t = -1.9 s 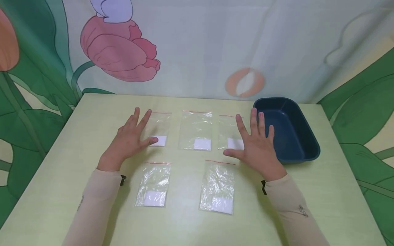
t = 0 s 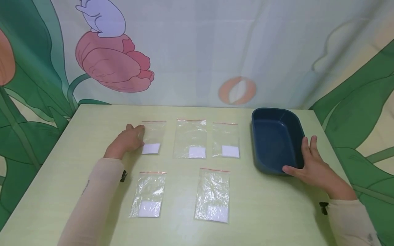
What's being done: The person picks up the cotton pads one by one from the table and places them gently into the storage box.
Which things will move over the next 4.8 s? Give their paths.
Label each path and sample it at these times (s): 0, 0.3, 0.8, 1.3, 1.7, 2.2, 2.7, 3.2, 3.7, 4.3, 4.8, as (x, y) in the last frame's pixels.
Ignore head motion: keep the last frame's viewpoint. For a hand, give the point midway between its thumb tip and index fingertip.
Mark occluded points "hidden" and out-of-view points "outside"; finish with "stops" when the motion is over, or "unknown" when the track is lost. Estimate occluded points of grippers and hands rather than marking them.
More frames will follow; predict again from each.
small clear zip bag with cotton pad: (153, 137) (150, 136) (145, 136) (146, 130) (149, 131) (164, 119) (193, 116) (215, 119) (235, 119) (258, 121) (274, 129)
left hand: (148, 133) (144, 133) (142, 129) (146, 128) (148, 122) (160, 112) (191, 110) (209, 113) (224, 113) (249, 114) (264, 119)

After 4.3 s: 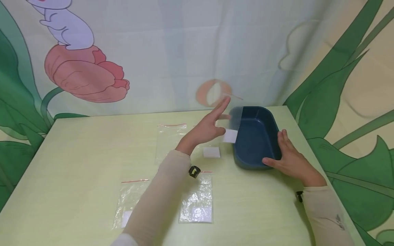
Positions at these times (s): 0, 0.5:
small clear zip bag with cotton pad: (230, 120) (249, 127)
left hand: (224, 114) (240, 118)

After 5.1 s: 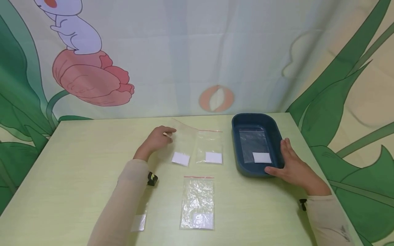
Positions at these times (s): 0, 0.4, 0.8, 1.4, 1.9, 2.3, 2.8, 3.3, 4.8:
wide clear zip bag with cotton pad: (180, 143) (182, 140) (180, 141) (180, 141) (187, 136) (193, 134) (196, 132) (202, 127) (242, 134)
left hand: (175, 134) (175, 131) (175, 130) (176, 131) (184, 126) (188, 123) (190, 120) (196, 117) (230, 124)

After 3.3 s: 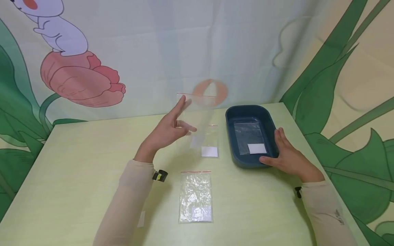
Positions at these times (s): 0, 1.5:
wide clear zip bag with cotton pad: (195, 122) (236, 127)
left hand: (188, 113) (223, 118)

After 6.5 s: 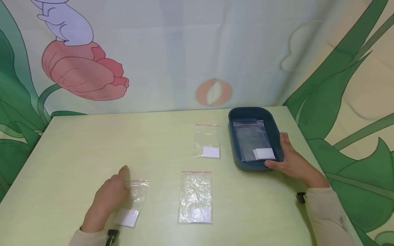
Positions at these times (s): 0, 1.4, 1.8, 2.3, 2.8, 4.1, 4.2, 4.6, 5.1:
crinkled clear zip bag with cotton pad: (132, 203) (137, 176) (137, 166) (143, 154) (149, 122) (230, 125) (234, 127) (246, 130) (258, 137)
left hand: (131, 174) (139, 161) (136, 154) (141, 147) (143, 124) (218, 118) (222, 119) (235, 122) (250, 126)

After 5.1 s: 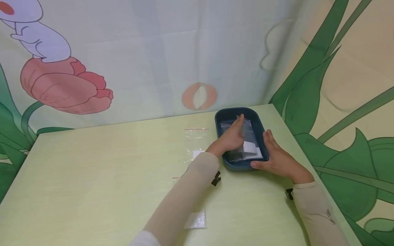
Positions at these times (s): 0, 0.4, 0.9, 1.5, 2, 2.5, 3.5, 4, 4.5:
small clear zip bag with cotton pad: (196, 143) (196, 143) (196, 143) (196, 143) (196, 143) (196, 143) (188, 147) (187, 143) (187, 141)
left hand: (238, 126) (243, 130) (245, 134) (242, 134) (241, 134) (209, 131) (182, 146) (183, 141) (183, 140)

